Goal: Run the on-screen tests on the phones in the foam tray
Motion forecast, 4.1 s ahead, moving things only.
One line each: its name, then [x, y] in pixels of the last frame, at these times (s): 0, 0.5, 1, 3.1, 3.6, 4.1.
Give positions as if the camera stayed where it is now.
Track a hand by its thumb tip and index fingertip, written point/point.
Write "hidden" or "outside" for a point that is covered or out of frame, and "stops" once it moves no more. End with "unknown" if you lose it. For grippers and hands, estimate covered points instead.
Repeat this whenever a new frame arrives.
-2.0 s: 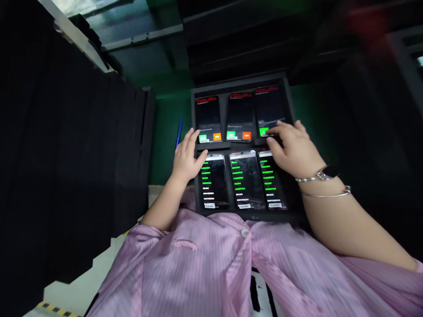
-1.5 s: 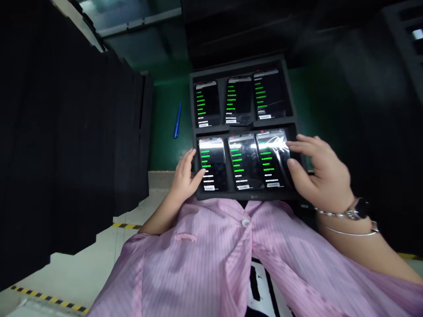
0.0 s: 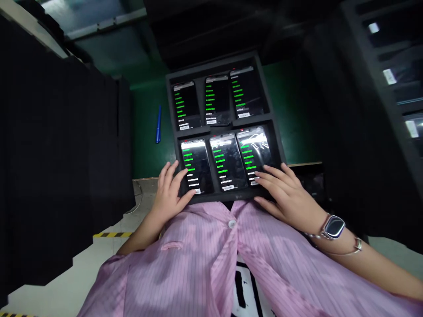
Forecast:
black smartphone: [256, 156] [256, 156] [256, 156] hidden [293, 151] [256, 158]
black smartphone: [227, 162] [227, 162] [227, 162] [227, 162] [226, 174] [201, 166]
left hand: [193, 189]/[187, 169] [188, 126]/[176, 113] [184, 130]/[179, 121] [214, 147]/[206, 137] [205, 178]/[194, 147] [171, 149]/[159, 114]
right hand: [257, 197]/[255, 181] [236, 127]/[240, 108] [223, 134]/[223, 116] unknown

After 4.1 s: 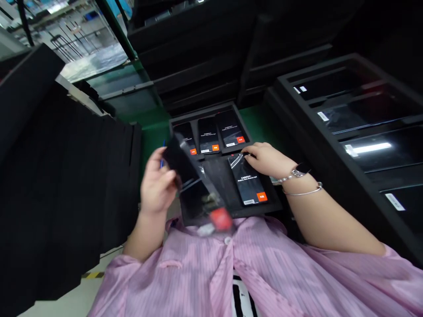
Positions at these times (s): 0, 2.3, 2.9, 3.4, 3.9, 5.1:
black smartphone: [196, 185] [221, 185] stops
black smartphone: [208, 136] [208, 136] [207, 137] [216, 138] [230, 140] [207, 136]
black smartphone: [231, 129] [226, 122] [224, 132] stops
right hand: [247, 156]/[240, 152] [226, 102]/[222, 103] [207, 123]/[208, 118] unknown

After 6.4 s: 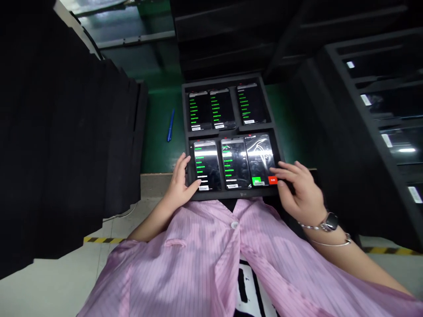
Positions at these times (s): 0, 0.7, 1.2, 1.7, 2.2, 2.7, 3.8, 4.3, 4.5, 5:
left hand: [198, 180]/[190, 157] [208, 174]/[200, 155] [205, 173]/[199, 155] [204, 169]/[200, 156] [219, 139]/[214, 124] [215, 146]/[209, 130] [201, 164]/[196, 146] [203, 177]/[199, 158] [203, 178]/[199, 160] [202, 182]/[197, 158]
right hand: [276, 183]/[272, 177] [241, 172]/[242, 162] [236, 180]/[235, 163] [227, 181]/[230, 162] [261, 131]/[263, 111] [252, 145]/[272, 107] [297, 139]/[292, 116] [268, 167]/[261, 163] [254, 171]/[246, 164] [273, 173]/[278, 152]

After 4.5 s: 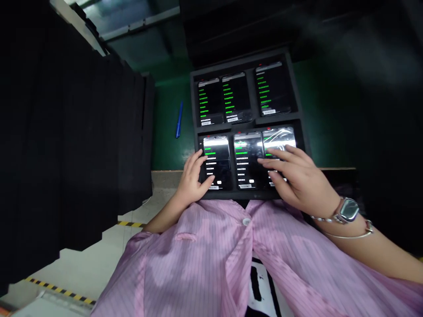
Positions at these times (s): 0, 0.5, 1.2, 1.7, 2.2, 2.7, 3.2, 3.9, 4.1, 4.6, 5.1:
black foam tray: [245, 128] [245, 128] [252, 128] [245, 128] [245, 128] [245, 128] [245, 128] [254, 122] [254, 121] [252, 111] [238, 127]
black smartphone: [281, 153] [281, 153] [301, 159] [281, 156] [281, 156] [281, 156] [281, 156] [302, 153] [303, 156] [297, 161] [279, 168]
black smartphone: [249, 160] [249, 160] [258, 161] [249, 160] [249, 160] [249, 160] [249, 160] [260, 156] [257, 161] [255, 165] [248, 169]
black smartphone: [217, 162] [217, 162] [219, 162] [218, 162] [218, 162] [218, 162] [218, 162] [219, 159] [216, 163] [212, 171] [212, 167]
black smartphone: [210, 102] [210, 102] [211, 102] [211, 101] [211, 101] [211, 101] [211, 101] [211, 96] [212, 97] [194, 44] [203, 81]
black smartphone: [237, 98] [237, 98] [238, 98] [237, 98] [237, 98] [237, 98] [237, 98] [240, 93] [241, 90] [247, 40] [232, 92]
black smartphone: [273, 88] [273, 88] [279, 90] [275, 89] [275, 89] [275, 89] [275, 89] [280, 82] [288, 72] [307, 29] [257, 93]
left hand: [212, 176]/[208, 157] [210, 181]/[205, 156] [210, 191]/[192, 153] [234, 199]/[243, 184] [215, 187]/[211, 164] [213, 179]/[210, 161] [212, 178]/[208, 157] [190, 164]/[190, 148] [196, 168]/[193, 149] [190, 199]/[180, 154] [191, 189]/[178, 147]
right hand: [270, 172]/[261, 164] [294, 173]/[302, 150] [344, 167]/[350, 136] [287, 197]/[280, 189] [285, 197]/[280, 186] [245, 191]/[243, 174] [268, 192]/[276, 168] [343, 155]/[332, 141] [355, 169]/[359, 141] [323, 179]/[337, 155] [300, 173]/[299, 157]

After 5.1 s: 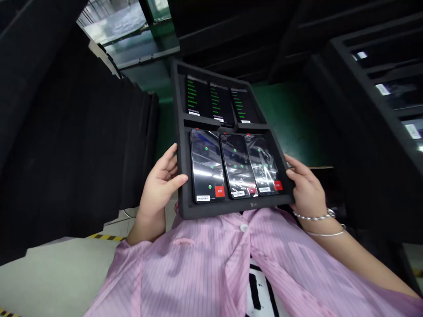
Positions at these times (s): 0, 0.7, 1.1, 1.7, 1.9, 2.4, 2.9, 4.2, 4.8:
black foam tray: [228, 132] [240, 133] [240, 134] [240, 134] [234, 134] stops
black smartphone: [264, 164] [273, 157] [273, 155] [268, 154] [261, 158] stops
black smartphone: [198, 97] [210, 111] [211, 113] [211, 113] [208, 112] stops
black smartphone: [221, 105] [232, 109] [232, 109] [233, 110] [228, 109] stops
black smartphone: [244, 107] [259, 102] [259, 99] [257, 101] [253, 95] stops
left hand: [186, 176]/[177, 143] [198, 171]/[201, 153] [195, 171]/[204, 155] [197, 171]/[203, 154] [200, 151]/[199, 138] [208, 119]/[201, 114] [206, 113]/[200, 102] [207, 109]/[198, 97] [214, 84]/[209, 88]
right hand: [283, 169]/[283, 157] [297, 164]/[297, 150] [302, 164]/[302, 149] unknown

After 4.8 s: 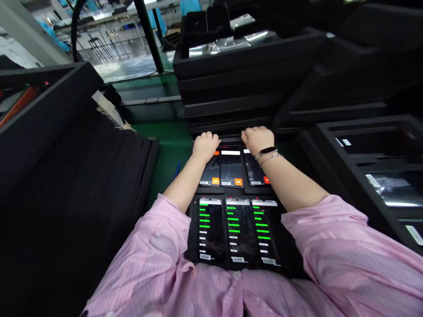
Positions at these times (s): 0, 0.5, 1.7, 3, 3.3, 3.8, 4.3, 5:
left hand: [219, 141]/[214, 141] [217, 138]/[213, 142] [201, 169]/[203, 160] [201, 230]/[199, 209] [207, 196]/[203, 183] [230, 193]/[224, 176] [207, 174]/[202, 164] [206, 180]/[201, 167]
right hand: [243, 132]/[247, 137] [222, 138]/[228, 141] [242, 168]/[236, 167] [307, 236]/[305, 215] [276, 208]/[273, 191] [268, 186]/[262, 175] [257, 174]/[253, 167] [266, 193]/[265, 177]

